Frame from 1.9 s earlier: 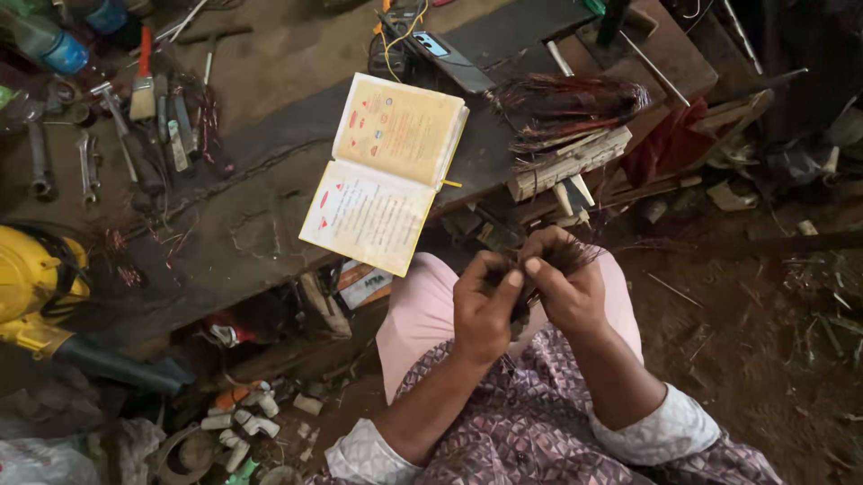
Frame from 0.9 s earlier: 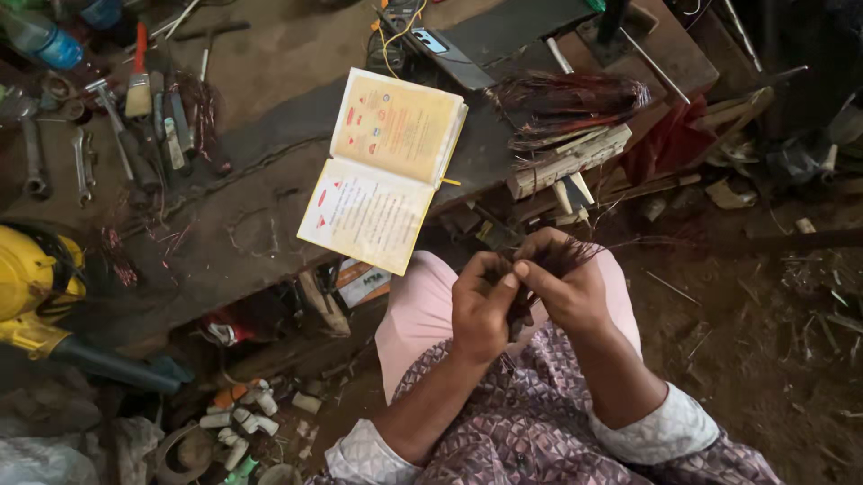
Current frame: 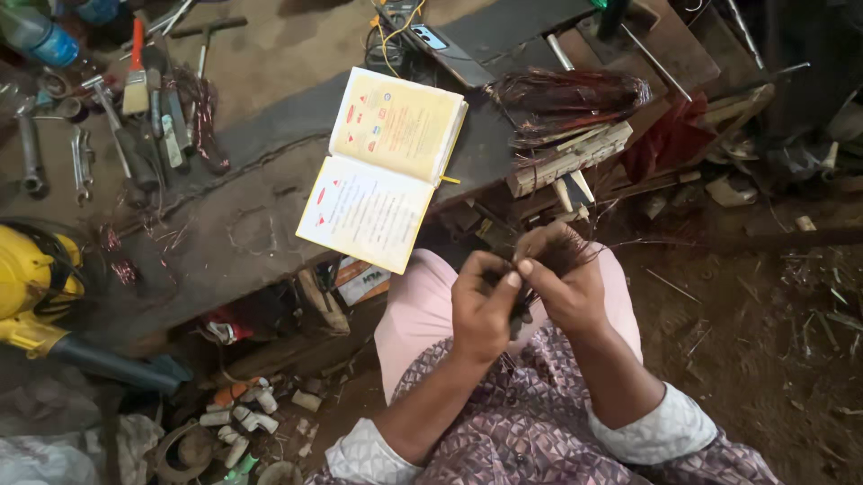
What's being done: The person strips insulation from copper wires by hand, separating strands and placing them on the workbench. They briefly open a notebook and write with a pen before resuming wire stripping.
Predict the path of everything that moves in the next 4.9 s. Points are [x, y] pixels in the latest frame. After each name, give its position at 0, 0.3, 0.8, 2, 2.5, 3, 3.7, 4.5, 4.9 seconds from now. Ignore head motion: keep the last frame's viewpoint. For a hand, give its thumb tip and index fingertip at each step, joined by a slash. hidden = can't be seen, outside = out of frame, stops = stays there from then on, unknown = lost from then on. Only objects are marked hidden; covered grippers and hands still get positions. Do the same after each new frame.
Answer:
bundle of copper wire strands: [522, 283] [526, 276] [527, 272] [532, 277] [533, 277] [532, 277] [489, 275] [459, 284] [470, 296]
left hand: [516, 274]/[510, 273] [522, 276]/[517, 279] [527, 277]/[521, 278] [532, 281]/[525, 286] [534, 283]/[526, 287] [534, 282]/[525, 291] [478, 232]/[471, 232] [356, 239]/[378, 232] [385, 239]/[400, 242]
right hand: [525, 263]/[533, 256] [527, 261]/[529, 247] [531, 261]/[536, 238] [533, 257]/[534, 241] [533, 252]/[536, 244] [531, 256]/[535, 249] [554, 299]/[553, 236] [526, 238]/[501, 245] [553, 222]/[559, 194]

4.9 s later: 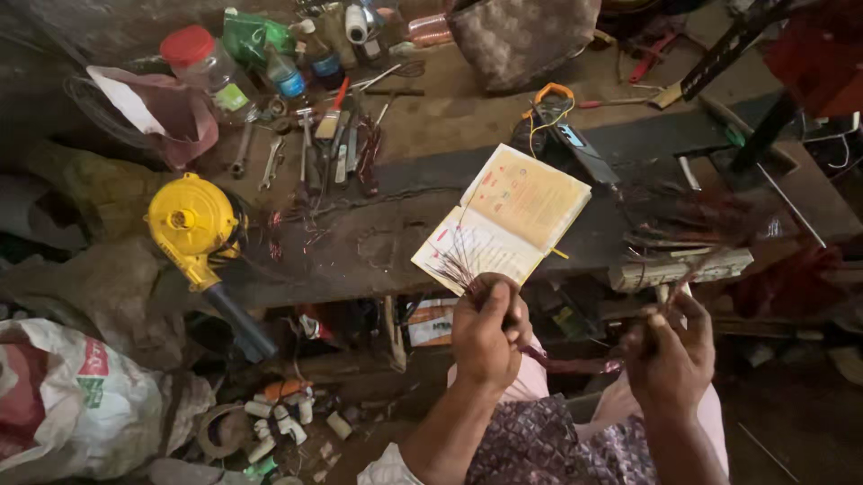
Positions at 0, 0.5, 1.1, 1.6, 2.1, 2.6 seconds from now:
bundle of copper wire strands: [553, 361] [516, 344] [516, 340] [512, 342] [511, 347] [411, 236]
left hand: [496, 282]/[508, 288] [460, 270]/[481, 249] [474, 282]/[495, 287] [454, 286]/[473, 275] [478, 274]/[500, 278] [418, 194]/[411, 197]
right hand: [651, 319]/[663, 295] [568, 360]/[553, 332] [553, 382]/[556, 316] [543, 373]/[546, 349] [541, 378]/[550, 371] [582, 387]/[607, 341]

